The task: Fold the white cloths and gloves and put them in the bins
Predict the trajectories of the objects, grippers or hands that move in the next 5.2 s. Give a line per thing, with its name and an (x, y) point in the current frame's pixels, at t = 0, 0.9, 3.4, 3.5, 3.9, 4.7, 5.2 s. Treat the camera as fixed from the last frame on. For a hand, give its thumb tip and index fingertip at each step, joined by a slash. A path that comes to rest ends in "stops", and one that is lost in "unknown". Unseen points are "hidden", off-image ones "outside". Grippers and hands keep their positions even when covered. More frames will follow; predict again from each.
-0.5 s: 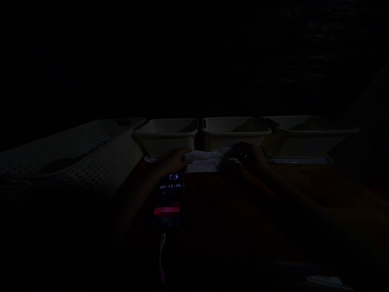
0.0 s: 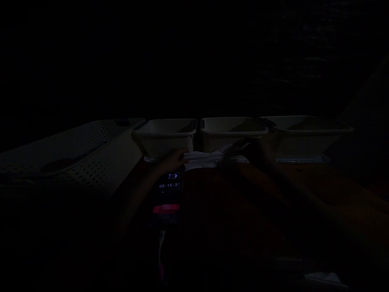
right hand: (240, 151)/(239, 146) (230, 166)/(224, 164) (240, 157)/(241, 158) (238, 159)/(239, 161) (235, 164)/(233, 163) (224, 170)/(225, 171) (220, 172)/(224, 174)

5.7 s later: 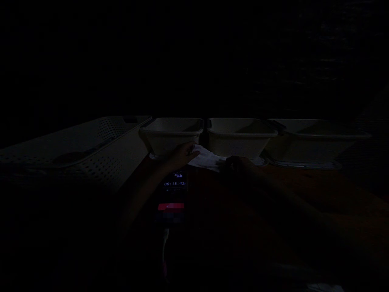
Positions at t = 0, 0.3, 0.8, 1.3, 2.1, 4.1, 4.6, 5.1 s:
white glove: (210, 160) (209, 159) (209, 157) (209, 158) (209, 167) (215, 184) (216, 189) (218, 190)
left hand: (200, 152)/(199, 148) (199, 152)/(198, 146) (197, 150)/(196, 143) (200, 152)/(200, 147) (211, 158)/(213, 158) (209, 171)/(203, 173) (206, 177)/(212, 171) (202, 183)/(209, 172)
right hand: (226, 171)/(228, 171) (227, 171)/(225, 166) (236, 167)/(233, 165) (233, 170)/(230, 167) (218, 174)/(215, 162) (220, 173)/(221, 173) unknown

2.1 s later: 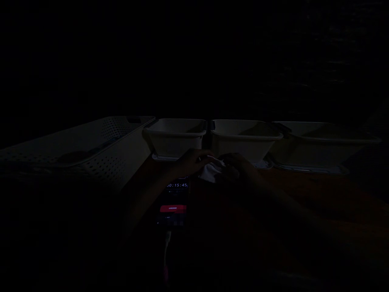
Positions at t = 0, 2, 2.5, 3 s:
white glove: (212, 170) (218, 187) (219, 192) (220, 193)
left hand: (214, 160)/(216, 160) (211, 174)/(206, 175) (208, 179)/(215, 173) (205, 185)/(211, 174)
right hand: (221, 176)/(219, 164) (223, 175)/(224, 175) unknown

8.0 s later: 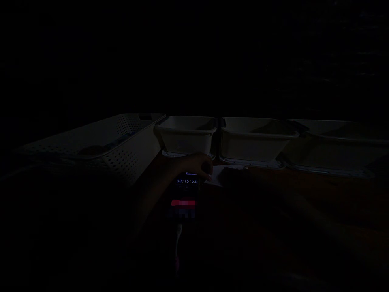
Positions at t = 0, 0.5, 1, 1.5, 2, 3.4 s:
white glove: (229, 173) (236, 174) (236, 174) (236, 174) (234, 174) (229, 176)

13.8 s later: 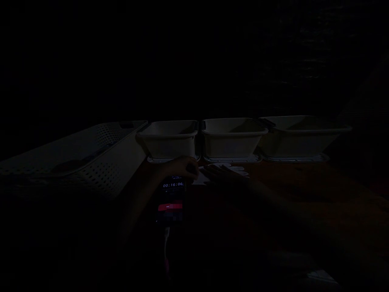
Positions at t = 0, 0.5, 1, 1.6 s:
white glove: (221, 173) (217, 178) (212, 181) (220, 171)
left hand: (197, 178)/(198, 176) (196, 180)/(199, 176) (199, 175)/(199, 170) (208, 169)/(208, 167)
right hand: (212, 186)/(204, 173) (226, 168)/(220, 166) unknown

